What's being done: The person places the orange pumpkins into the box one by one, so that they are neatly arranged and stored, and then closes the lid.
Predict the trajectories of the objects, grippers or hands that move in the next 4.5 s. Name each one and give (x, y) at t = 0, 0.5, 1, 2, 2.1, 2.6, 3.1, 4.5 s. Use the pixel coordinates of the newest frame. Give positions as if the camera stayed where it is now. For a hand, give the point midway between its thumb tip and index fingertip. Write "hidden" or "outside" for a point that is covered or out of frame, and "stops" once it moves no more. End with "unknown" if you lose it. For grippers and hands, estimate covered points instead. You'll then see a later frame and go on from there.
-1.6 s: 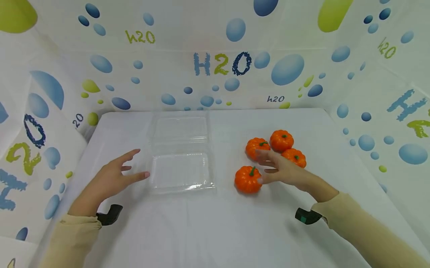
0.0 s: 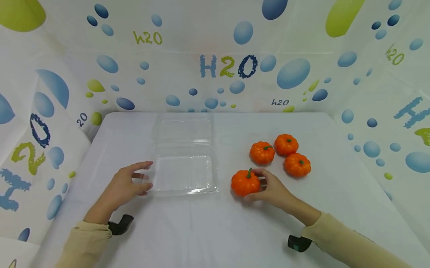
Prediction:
small orange pumpkin: (245, 183) (235, 180) (203, 164) (168, 153) (168, 156) (167, 159) stops
right hand: (243, 182) (235, 177) (207, 161) (168, 151) (167, 154) (165, 160) (169, 160) (175, 157)

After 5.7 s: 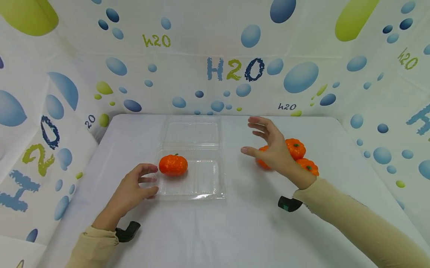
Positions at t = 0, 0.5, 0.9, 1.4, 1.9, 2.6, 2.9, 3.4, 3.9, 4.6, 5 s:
small orange pumpkin: (265, 159) (265, 159) (265, 159) (265, 159) (265, 159) (265, 161) (263, 163) (254, 169) (241, 171) (230, 154) (226, 147)
right hand: (241, 134) (264, 120) (268, 124) (264, 140) (263, 152) (258, 160) (255, 162) (250, 168) (240, 169) (234, 150) (230, 142)

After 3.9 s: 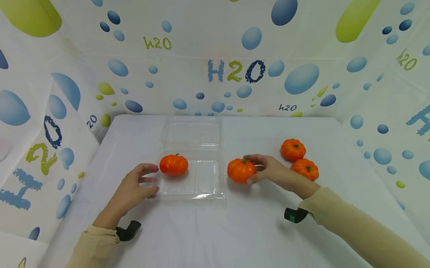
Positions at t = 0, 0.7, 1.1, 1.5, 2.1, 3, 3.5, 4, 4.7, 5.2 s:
small orange pumpkin: (241, 170) (230, 154) (226, 147) (217, 149) (211, 154) (204, 164) stops
right hand: (240, 168) (234, 150) (230, 142) (222, 144) (213, 149) (205, 159) (203, 160) (204, 159) (207, 159) (229, 166)

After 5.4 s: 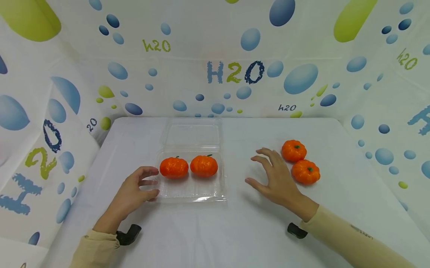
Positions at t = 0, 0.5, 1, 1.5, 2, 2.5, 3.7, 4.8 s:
small orange pumpkin: (306, 172) (306, 172) (306, 172) (306, 172) (306, 172) (304, 174) (263, 185) (218, 173)
right hand: (244, 170) (282, 162) (306, 148) (305, 162) (301, 171) (298, 173) (263, 182) (220, 167)

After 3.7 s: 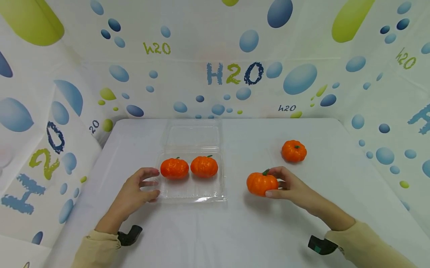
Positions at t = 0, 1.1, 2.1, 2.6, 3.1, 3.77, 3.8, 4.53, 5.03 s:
small orange pumpkin: (262, 184) (217, 173) (181, 183) (176, 186) (175, 186) stops
right hand: (262, 182) (220, 167) (182, 178) (176, 182) (175, 184) (176, 185) (176, 185) (175, 188) (178, 187)

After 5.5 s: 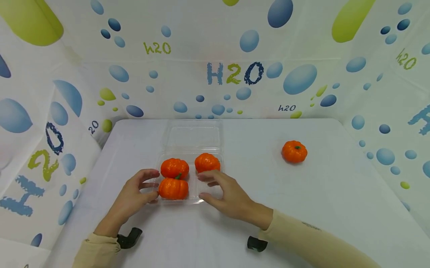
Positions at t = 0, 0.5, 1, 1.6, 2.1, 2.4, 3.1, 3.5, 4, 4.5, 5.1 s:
small orange pumpkin: (294, 152) (294, 152) (294, 152) (294, 152) (294, 152) (294, 152) (294, 151) (293, 152) (282, 158) (262, 168) (245, 175)
right hand: (193, 186) (219, 175) (251, 164) (281, 147) (287, 143) (288, 146) (288, 152) (288, 152) (276, 157) (260, 167) (245, 171)

